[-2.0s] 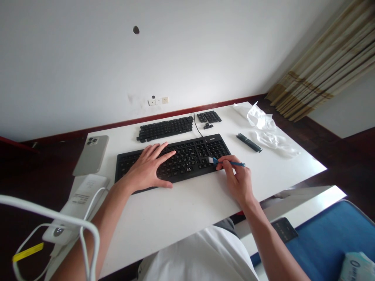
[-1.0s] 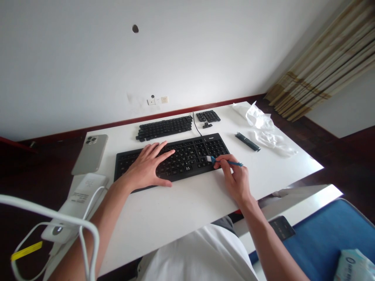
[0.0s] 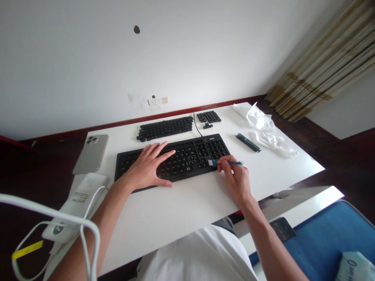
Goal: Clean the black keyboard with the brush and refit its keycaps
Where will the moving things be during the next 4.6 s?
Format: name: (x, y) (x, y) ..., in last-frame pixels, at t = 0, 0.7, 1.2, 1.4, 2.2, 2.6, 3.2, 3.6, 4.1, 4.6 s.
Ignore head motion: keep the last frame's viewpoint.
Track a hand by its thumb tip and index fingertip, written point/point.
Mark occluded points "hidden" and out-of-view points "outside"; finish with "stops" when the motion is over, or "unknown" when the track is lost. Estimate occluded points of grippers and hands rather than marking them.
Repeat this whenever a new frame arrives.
right hand: (222, 160)/(217, 166) (221, 161)/(216, 166) (221, 161)/(216, 167) (221, 161)/(216, 169) (224, 160)/(218, 164) (223, 161)/(217, 164) (221, 161)/(216, 167) (223, 160)/(218, 168) (221, 161)/(216, 165) (231, 160)/(222, 162)

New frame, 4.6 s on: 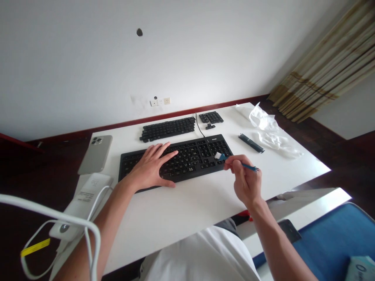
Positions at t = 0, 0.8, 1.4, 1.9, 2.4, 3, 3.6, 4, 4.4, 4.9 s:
small blue brush with white bristles: (235, 162) (223, 160) (221, 160) (223, 156) (214, 140) (218, 141) (218, 141) (219, 136) (213, 126) (213, 128)
right hand: (234, 160)/(225, 163) (220, 157)/(217, 167) (218, 158)/(215, 167) (221, 155)/(215, 160) (213, 126)/(217, 143) (214, 131)/(220, 146) (217, 129)/(221, 145) (218, 126)/(219, 142) (217, 126)/(207, 123) (212, 131)/(213, 127)

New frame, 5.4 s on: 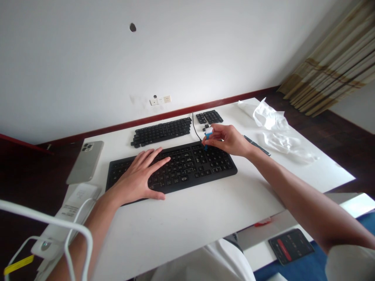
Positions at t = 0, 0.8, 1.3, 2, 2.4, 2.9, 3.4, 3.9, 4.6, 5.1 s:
small blue brush with white bristles: (208, 137) (209, 137) (208, 141) (208, 139) (203, 142) (209, 127) (216, 123) (213, 130) (210, 136) (209, 140)
right hand: (205, 144)/(213, 141) (206, 144)/(216, 139) (205, 150)/(214, 144) (205, 146)/(212, 143) (203, 146)/(209, 146) (208, 132)/(208, 122) (218, 119)/(211, 117) (208, 136)/(211, 139) (207, 141)/(209, 144) (207, 145)/(209, 147)

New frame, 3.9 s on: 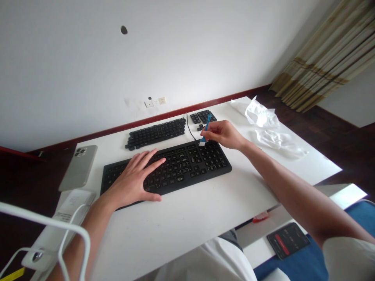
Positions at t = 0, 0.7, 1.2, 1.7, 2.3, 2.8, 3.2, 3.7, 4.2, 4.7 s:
small blue brush with white bristles: (206, 130) (204, 135) (203, 139) (202, 140) (203, 140) (204, 143) (204, 142) (204, 146) (205, 147) (206, 151)
right hand: (201, 135)/(205, 139) (201, 141)/(203, 144) (201, 144)/(204, 146) (201, 147)/(204, 149) (201, 149)/(203, 150) (201, 151)/(205, 151) (202, 149)/(204, 150) (202, 153)/(205, 153) (203, 155)/(204, 154) (206, 161)/(209, 160)

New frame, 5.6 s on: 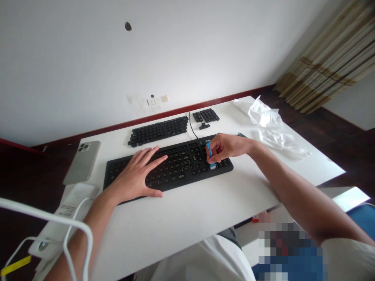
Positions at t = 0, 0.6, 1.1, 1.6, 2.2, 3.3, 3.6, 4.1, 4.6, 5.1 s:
small blue brush with white bristles: (210, 155) (214, 145) (211, 129) (210, 132) (209, 133) (215, 131) (215, 134) stops
right hand: (212, 165)/(212, 163) (212, 155)/(212, 154) (208, 134)/(209, 135) (207, 137)/(207, 138) (206, 138)/(206, 140) (211, 134)/(209, 136) (211, 136)/(210, 141) (210, 139)/(211, 141) stops

